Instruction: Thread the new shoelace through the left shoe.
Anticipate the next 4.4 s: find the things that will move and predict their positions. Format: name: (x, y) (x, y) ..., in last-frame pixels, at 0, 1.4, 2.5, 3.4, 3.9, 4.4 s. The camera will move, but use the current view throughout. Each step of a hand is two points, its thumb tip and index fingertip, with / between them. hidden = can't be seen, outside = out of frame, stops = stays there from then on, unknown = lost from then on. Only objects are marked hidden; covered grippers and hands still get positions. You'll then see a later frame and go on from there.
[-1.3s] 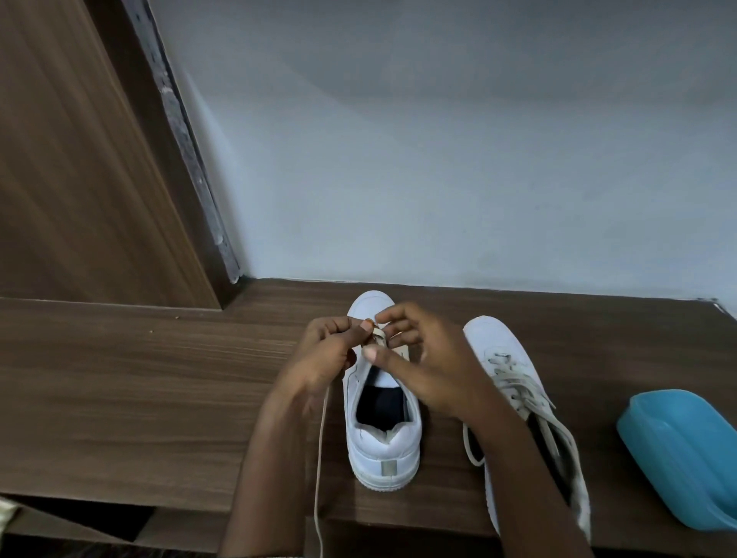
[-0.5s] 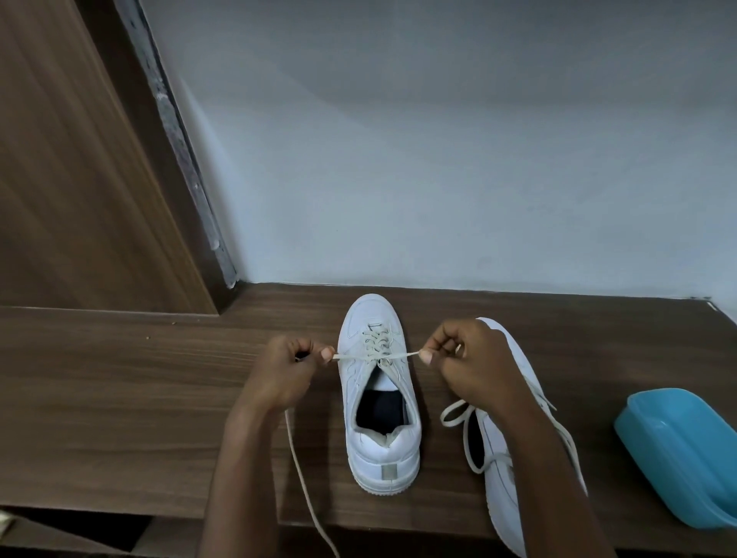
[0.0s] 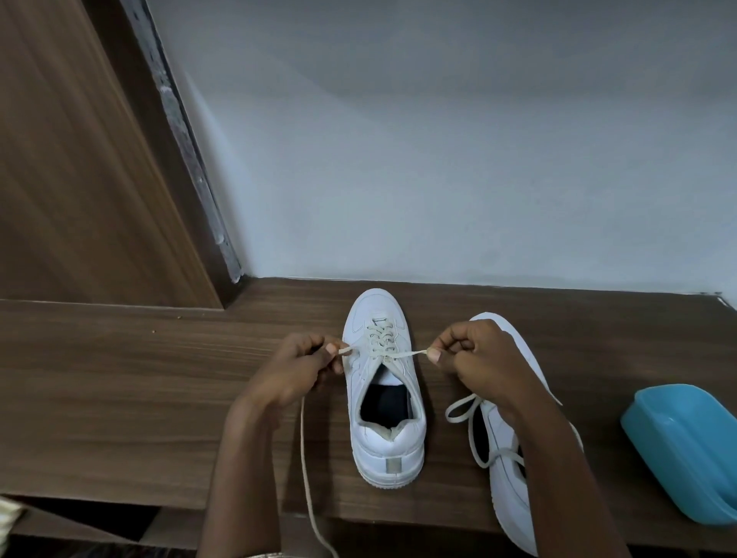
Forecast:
left hand: (338, 342)/(352, 357) (379, 336)/(383, 341) (386, 336)/(374, 327) (391, 333)/(374, 338) (393, 344)/(400, 328) (381, 334)/(386, 335)
right hand: (428, 353)/(430, 358) (395, 325)/(384, 323) (398, 324)/(389, 315) (394, 327)/(384, 331) (397, 329)/(404, 324) (390, 348)/(403, 317)

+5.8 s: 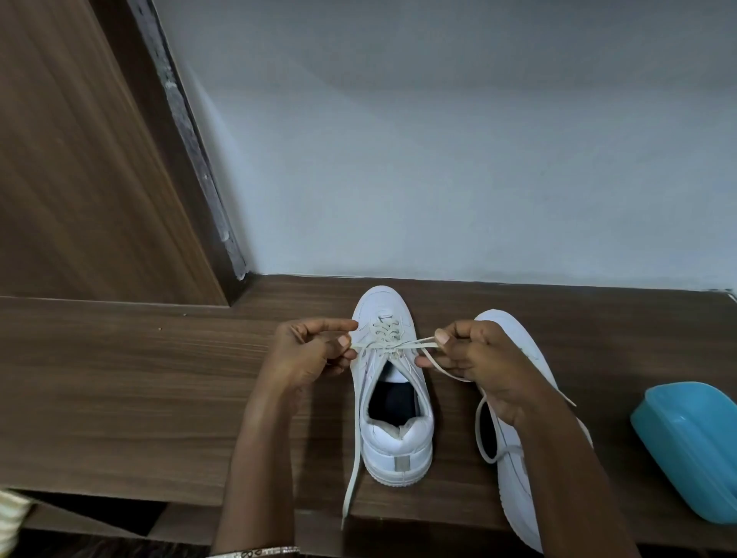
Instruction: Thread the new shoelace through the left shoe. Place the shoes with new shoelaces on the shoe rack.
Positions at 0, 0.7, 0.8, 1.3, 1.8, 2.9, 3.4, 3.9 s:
blue plastic container: (692, 449) (692, 449) (692, 449) (692, 449) (692, 449) (692, 449) (730, 446) outside
left hand: (347, 340)/(356, 328) (342, 343)/(345, 339) (348, 342)/(352, 346) (369, 360)/(355, 333) (370, 339)/(366, 340) (621, 447)/(626, 453) outside outside
right hand: (434, 334)/(430, 347) (441, 340)/(439, 354) (434, 334)/(438, 346) (424, 307)/(431, 298) (411, 386)/(423, 400) outside outside outside

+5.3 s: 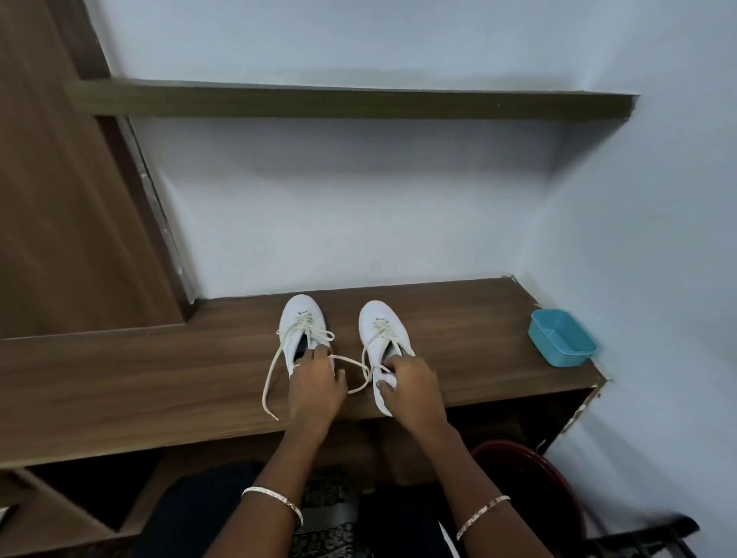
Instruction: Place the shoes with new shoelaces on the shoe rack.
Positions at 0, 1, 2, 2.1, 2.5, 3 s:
white sneaker: (304, 339) (359, 304) (735, 493) outside outside outside
white sneaker: (386, 347) (409, 324) outside outside outside outside
off-white shoelace: (303, 328) (357, 292) outside outside outside outside
left hand: (341, 368)/(329, 351) (388, 321)/(384, 305) outside outside outside outside
right hand: (378, 376)/(384, 371) (404, 321)/(416, 325) outside outside outside outside

